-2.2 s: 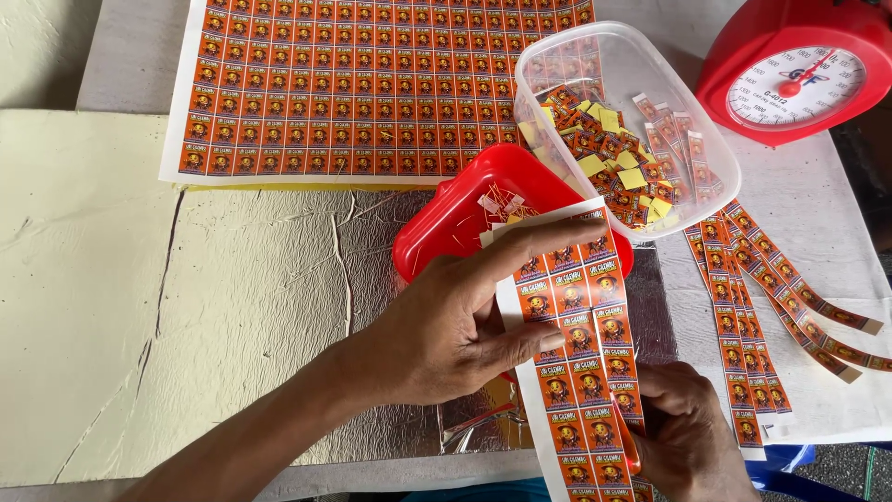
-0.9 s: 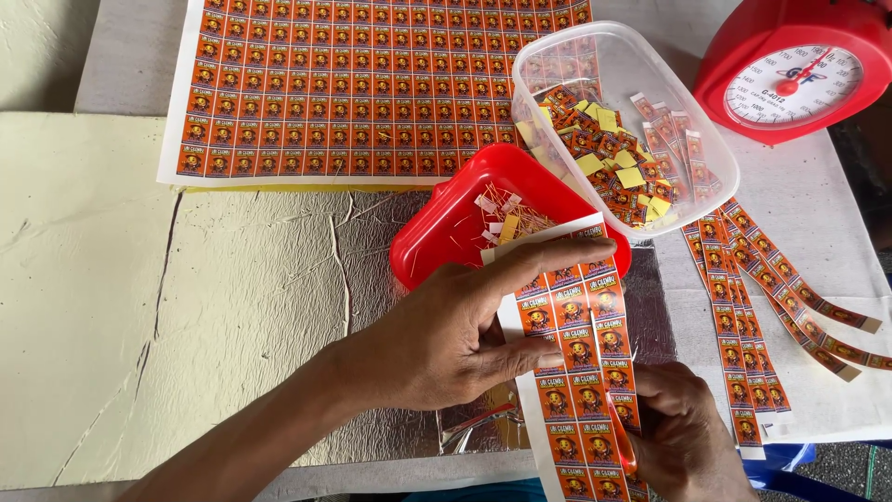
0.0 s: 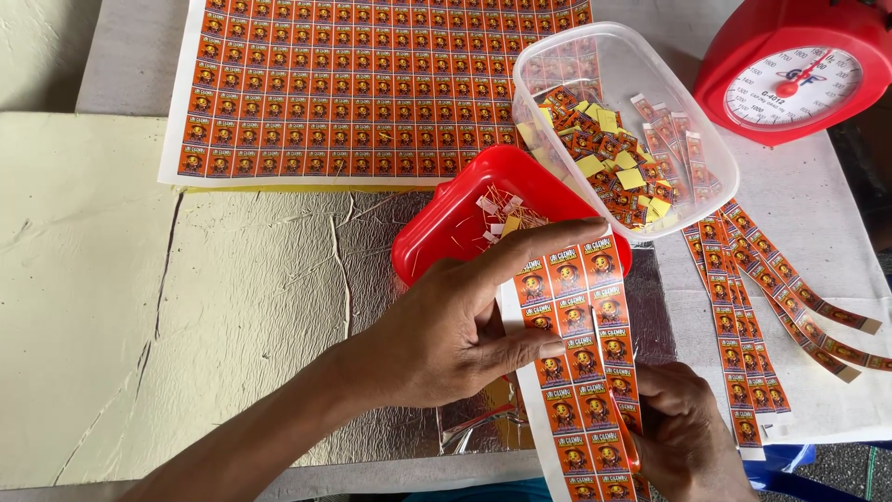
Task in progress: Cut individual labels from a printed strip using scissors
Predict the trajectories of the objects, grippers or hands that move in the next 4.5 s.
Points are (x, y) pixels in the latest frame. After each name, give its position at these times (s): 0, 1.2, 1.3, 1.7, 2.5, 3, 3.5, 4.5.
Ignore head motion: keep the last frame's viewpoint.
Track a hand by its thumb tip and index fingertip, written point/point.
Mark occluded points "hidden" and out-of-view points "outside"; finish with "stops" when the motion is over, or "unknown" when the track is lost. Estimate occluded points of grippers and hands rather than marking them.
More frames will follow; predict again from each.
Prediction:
wide orange printed label strip: (574, 365) (576, 372) (576, 373) (578, 375) (579, 377) (580, 380) (581, 385) (584, 391)
left hand: (555, 343)/(594, 231) (559, 353)/(597, 233) (558, 357)/(598, 238) (558, 360)/(597, 239) (562, 362)/(598, 242) (564, 365)/(605, 248) (567, 372)/(611, 258) (566, 372)/(611, 270)

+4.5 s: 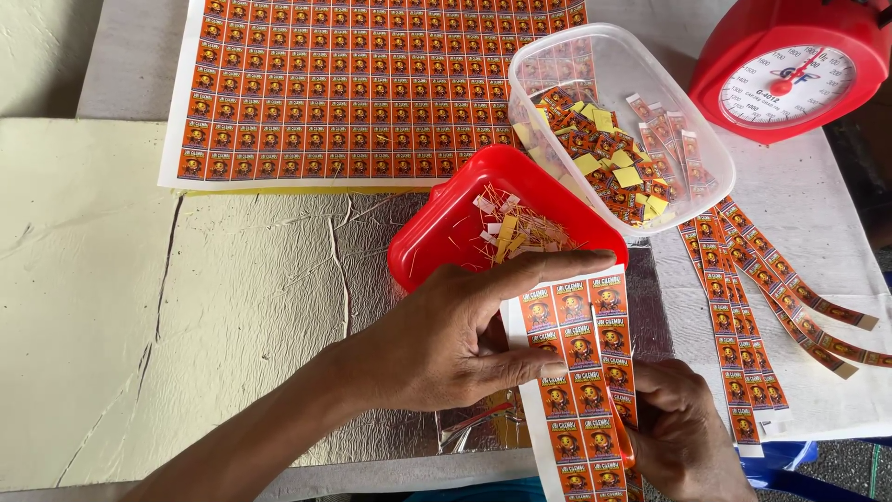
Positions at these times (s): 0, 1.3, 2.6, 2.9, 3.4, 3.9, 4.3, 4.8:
wide orange printed label strip: (577, 388) (581, 391) (578, 396) (578, 395) (577, 401) (575, 401) (572, 403) (564, 403)
red-handled scissors: (617, 416) (618, 414) (616, 410) (615, 408) (615, 409) (612, 408) (613, 409) (607, 399)
red plastic tray: (502, 230) (521, 240) stops
left hand: (560, 370)/(603, 268) (563, 367)/(612, 278) (561, 377)/(613, 286) (564, 380)/(614, 286) (560, 384)/(616, 292) (560, 384)/(617, 293) (561, 386)/(617, 295) (562, 383)/(617, 285)
right hand: (577, 413)/(568, 412) (583, 410)/(583, 421) (579, 417)/(562, 399) (581, 413)/(567, 399) (583, 410)/(564, 397) stops

